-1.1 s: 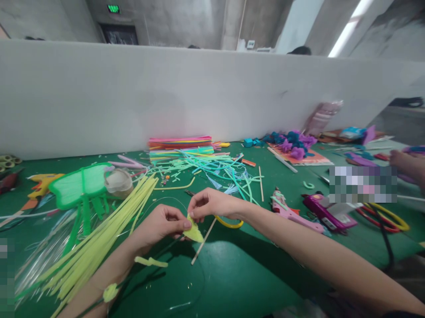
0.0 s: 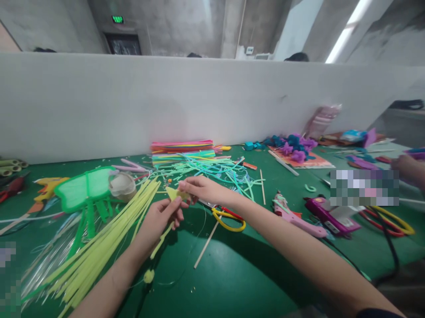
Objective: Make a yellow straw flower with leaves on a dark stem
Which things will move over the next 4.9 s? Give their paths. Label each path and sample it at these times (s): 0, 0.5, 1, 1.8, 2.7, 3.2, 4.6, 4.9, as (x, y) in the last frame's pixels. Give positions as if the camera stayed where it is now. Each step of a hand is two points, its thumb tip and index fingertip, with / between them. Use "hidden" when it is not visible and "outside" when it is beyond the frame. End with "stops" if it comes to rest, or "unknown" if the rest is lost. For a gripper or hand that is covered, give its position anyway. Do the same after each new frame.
yellow pipe-cleaner flower on dark stem: (164, 235) (172, 240) (179, 250) (185, 264) (185, 264) (185, 264) (187, 267) (188, 269)
scissors with red and yellow handles: (220, 214) (220, 214) (218, 211) (225, 220) (224, 219) (222, 220) (219, 204) (235, 207)
left hand: (184, 197)/(187, 207) (177, 193)/(177, 194) (184, 203)/(185, 201) (181, 208)/(190, 207) (180, 208)/(189, 208) (180, 208)/(186, 210) (188, 213)/(194, 223) (189, 215)/(194, 224)
right hand: (177, 185)/(181, 196) (179, 189)/(182, 198) (235, 218)/(223, 205) (231, 224)/(224, 211) (231, 222)/(225, 211) (231, 218)/(223, 212) (222, 208)/(223, 200) (199, 202)/(202, 211)

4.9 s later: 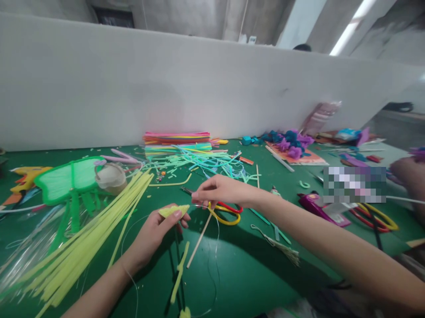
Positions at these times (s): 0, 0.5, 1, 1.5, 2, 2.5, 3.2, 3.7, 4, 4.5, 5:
scissors with red and yellow handles: (218, 209) (218, 209) (218, 209) (218, 209) (218, 209) (218, 209) (218, 209) (218, 209) (218, 209) (212, 204) (221, 195)
left hand: (182, 210)/(188, 220) (181, 210)/(187, 223) (178, 210)/(184, 228) (174, 205)/(182, 219) (174, 206)/(182, 216) (174, 208)/(180, 218) (179, 212)/(175, 218) (175, 216)/(171, 221) (174, 214)/(173, 218) (178, 212)/(179, 214) (183, 214)/(186, 207)
right hand: (194, 197)/(197, 206) (185, 210)/(188, 213) (181, 209)/(186, 213) (185, 205)/(185, 207) (182, 209)/(188, 209) (183, 208)/(187, 213) (183, 211)/(186, 212) (182, 213)/(184, 216) (179, 211)/(178, 214) (217, 198)/(211, 186) (219, 202)/(217, 191)

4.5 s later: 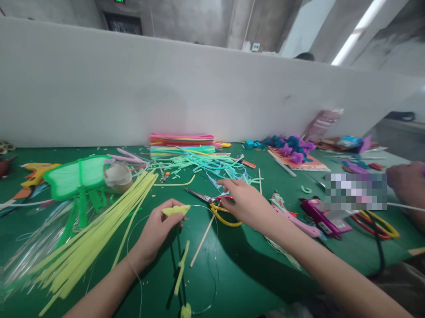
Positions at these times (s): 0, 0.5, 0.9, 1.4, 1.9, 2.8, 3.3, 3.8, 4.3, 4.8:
scissors with red and yellow handles: (216, 205) (225, 197) (232, 202) (228, 206) (227, 209) (226, 207) (225, 199) (217, 210) (222, 217) (222, 217)
left hand: (183, 212)/(184, 213) (189, 213)/(191, 206) (189, 214)/(191, 207) (188, 215)/(191, 206) (187, 214)/(185, 208) (188, 216)/(187, 210) (186, 206)/(189, 213) (186, 209)/(182, 215) (191, 214)/(193, 228) (191, 212)/(187, 233)
right hand: (221, 199)/(216, 187) (222, 203)/(221, 193) (236, 205)/(231, 193) (235, 208)/(224, 200) (237, 206)/(226, 204) (228, 200)/(231, 205) (220, 202)/(230, 196) (221, 212)/(218, 202) (190, 207)/(193, 212) (190, 208)/(193, 211)

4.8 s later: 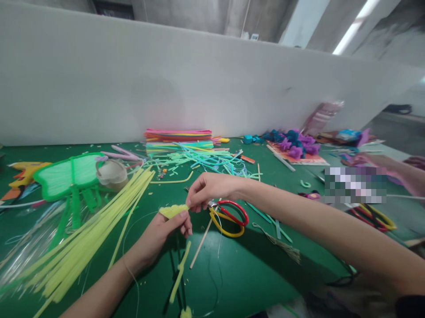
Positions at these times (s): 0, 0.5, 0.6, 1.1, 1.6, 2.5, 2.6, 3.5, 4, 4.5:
yellow pipe-cleaner flower on dark stem: (181, 267) (181, 266) (180, 267) (182, 264) (184, 259) (179, 261) (178, 258) (169, 218) (164, 199) (174, 235)
left hand: (188, 210)/(185, 232) (188, 215)/(186, 228) (186, 215)/(186, 228) (187, 218)/(187, 222) (171, 201)/(170, 210) (160, 208)/(157, 212) (158, 207)/(155, 211) unknown
right hand: (188, 206)/(190, 209) (190, 208)/(193, 210) (188, 202)/(192, 212) (190, 206)/(193, 211) (188, 203)/(194, 209) (174, 207)/(185, 212) (172, 204)/(183, 209) (158, 164)/(161, 166) (157, 138)/(155, 155) (177, 225)/(177, 222)

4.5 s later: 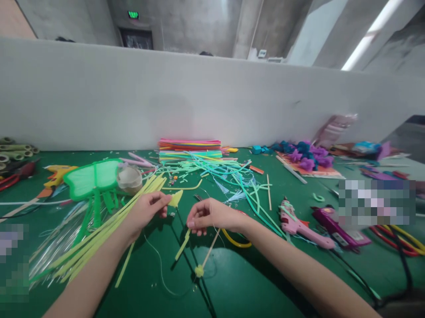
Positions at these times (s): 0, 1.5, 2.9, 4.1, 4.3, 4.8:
yellow pipe-cleaner flower on dark stem: (186, 238) (183, 256) (186, 261) (193, 277) stops
left hand: (173, 197)/(168, 206) (171, 197)/(170, 200) (161, 193)/(163, 193) (193, 218)/(193, 217) stops
right hand: (190, 228)/(189, 226) (222, 245)/(210, 232) (204, 202)/(199, 197) (193, 213)/(195, 215) stops

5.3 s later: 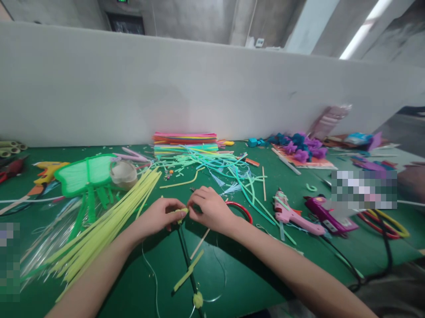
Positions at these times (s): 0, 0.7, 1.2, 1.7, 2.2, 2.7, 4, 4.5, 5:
scissors with red and yellow handles: (238, 212) (220, 210) (225, 199) (223, 202) (218, 198) (218, 196) (212, 189) (210, 189) (207, 192)
left hand: (189, 212)/(188, 214) (188, 215)/(187, 211) (185, 214)/(189, 207) (185, 215)/(188, 207) (180, 220)/(185, 208) (181, 221)/(185, 208) stops
right hand: (190, 207)/(190, 207) (236, 220)/(222, 201) (218, 222)/(217, 188) (231, 205)/(218, 197) (226, 199)/(212, 195) (227, 195)/(212, 193) (214, 193)/(210, 187) (212, 191)/(210, 187) (206, 190)/(210, 185)

